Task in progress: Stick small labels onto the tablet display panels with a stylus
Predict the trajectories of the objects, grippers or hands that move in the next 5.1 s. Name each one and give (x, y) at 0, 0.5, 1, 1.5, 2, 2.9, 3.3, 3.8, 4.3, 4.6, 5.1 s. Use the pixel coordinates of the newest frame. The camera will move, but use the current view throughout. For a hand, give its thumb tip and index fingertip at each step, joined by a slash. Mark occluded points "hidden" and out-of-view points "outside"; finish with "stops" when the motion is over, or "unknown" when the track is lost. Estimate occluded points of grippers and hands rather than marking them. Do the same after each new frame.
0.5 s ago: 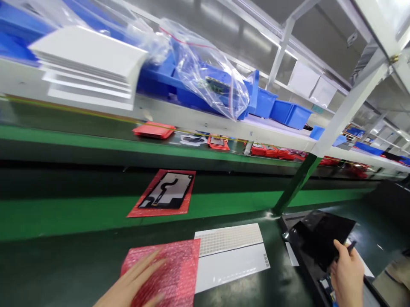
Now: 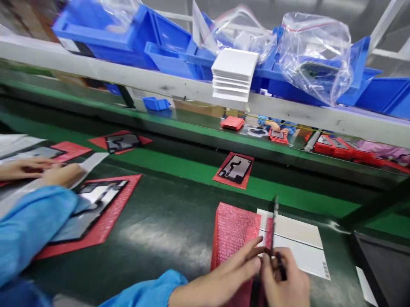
black tweezers (stylus): (281, 266) (285, 235) (288, 215) (272, 208) (268, 208) (272, 209) (271, 209) (293, 209) (292, 212) stops
tablet display panel with ribbon cable: (272, 243) (226, 251) (222, 259) (228, 240) stops
left hand: (259, 263)/(266, 241) (224, 229)/(225, 234) (213, 239)/(204, 251) (257, 248)/(258, 239) (263, 252)/(261, 231) stops

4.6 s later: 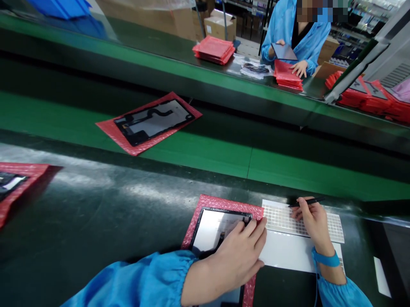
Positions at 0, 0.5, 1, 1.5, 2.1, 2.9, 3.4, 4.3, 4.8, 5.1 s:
black tweezers (stylus): (306, 202) (304, 202) (310, 203) (272, 227) (221, 228) (220, 227) (220, 227) (371, 260) (371, 257) (368, 257)
left hand: (266, 261)/(265, 230) (267, 262)/(265, 229) (268, 267)/(266, 231) outside/(248, 269) outside/(232, 270) (217, 300)/(227, 270) (212, 303)/(221, 271) outside/(264, 290) outside/(336, 267) outside/(335, 267)
right hand: (299, 198)/(297, 202) (298, 196)/(297, 202) (307, 198)/(303, 202) (260, 223)/(262, 228) (205, 224)/(212, 229) (204, 223)/(211, 229) (205, 224)/(211, 228) (360, 248)/(356, 253) (356, 247)/(353, 253) (355, 246)/(351, 251)

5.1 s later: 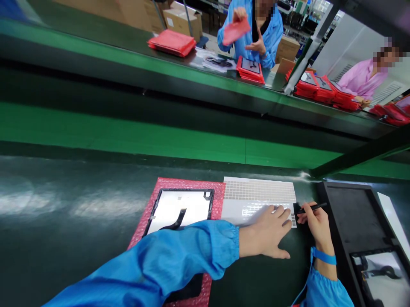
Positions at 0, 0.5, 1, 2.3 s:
black tweezers (stylus): (312, 208) (315, 208) (257, 210) (229, 211)
left hand: (292, 258)/(289, 221) (293, 261)/(289, 222) (224, 301)/(231, 283) (206, 277)/(210, 228)
right hand: (302, 202)/(302, 208) (309, 204)/(307, 208) (250, 205)/(250, 210) (216, 209)/(219, 215)

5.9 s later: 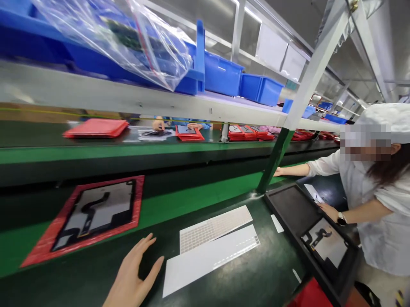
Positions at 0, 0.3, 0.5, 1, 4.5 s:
black tweezers (stylus): hidden (338, 240) (319, 240) (316, 244) (273, 246)
tablet display panel with ribbon cable: (325, 243) (325, 243) (324, 241) (327, 242) (238, 263)
left hand: (159, 257)/(155, 240) (159, 264)/(156, 246) (161, 264)/(159, 247) (162, 264)/(161, 248) (163, 283)/(185, 268)

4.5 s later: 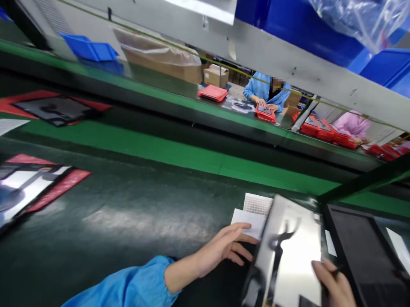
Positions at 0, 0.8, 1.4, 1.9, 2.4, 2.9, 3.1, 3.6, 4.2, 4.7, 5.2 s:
black tweezers (stylus): (334, 274) (262, 196) (258, 193) (258, 193) (250, 192) (217, 203) (216, 203) (216, 203) (239, 200) (294, 225) (324, 243)
tablet display panel with ribbon cable: (286, 256) (207, 231) (210, 228) (211, 215) (211, 215) (211, 215) (211, 215) (211, 215) (211, 225) stops
left hand: (242, 229)/(249, 227) (200, 208)/(198, 202) (208, 208)/(210, 199) (246, 229)/(246, 209) (233, 250)/(227, 233) (206, 254)/(217, 231) unknown
right hand: (299, 259)/(297, 259) (262, 190)/(258, 198) (255, 188)/(255, 195) (255, 187)/(255, 194) (242, 186)/(244, 195) (208, 198)/(209, 208) (206, 199)/(207, 207) (206, 199)/(208, 206) (236, 194)/(234, 201) (290, 219)/(287, 222) (321, 235)/(317, 240)

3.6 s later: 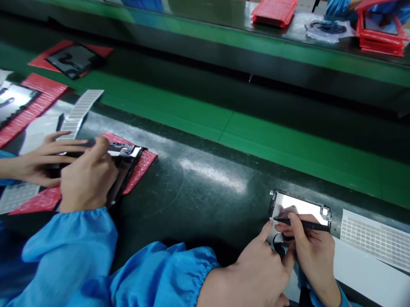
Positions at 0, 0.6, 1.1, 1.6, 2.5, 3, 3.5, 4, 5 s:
black tweezers (stylus): (303, 223) (368, 251) outside outside outside outside (374, 266) (365, 252) (365, 253)
tablet display panel with ribbon cable: (298, 237) (296, 251) (296, 255) (292, 251) stops
glossy white label backing sheet: (373, 275) (373, 275) (373, 275) (373, 275) (386, 283) (396, 291) (409, 301) stops
left hand: (296, 292)/(292, 256) outside/(296, 239) outside/(318, 262) outside outside outside outside/(323, 299) (317, 303)/(317, 255) (318, 301)/(318, 246)
right hand: (289, 215)/(286, 217) (363, 238)/(343, 237) outside outside outside outside (376, 259)/(355, 255) (366, 246)/(346, 242) (361, 245)/(345, 243)

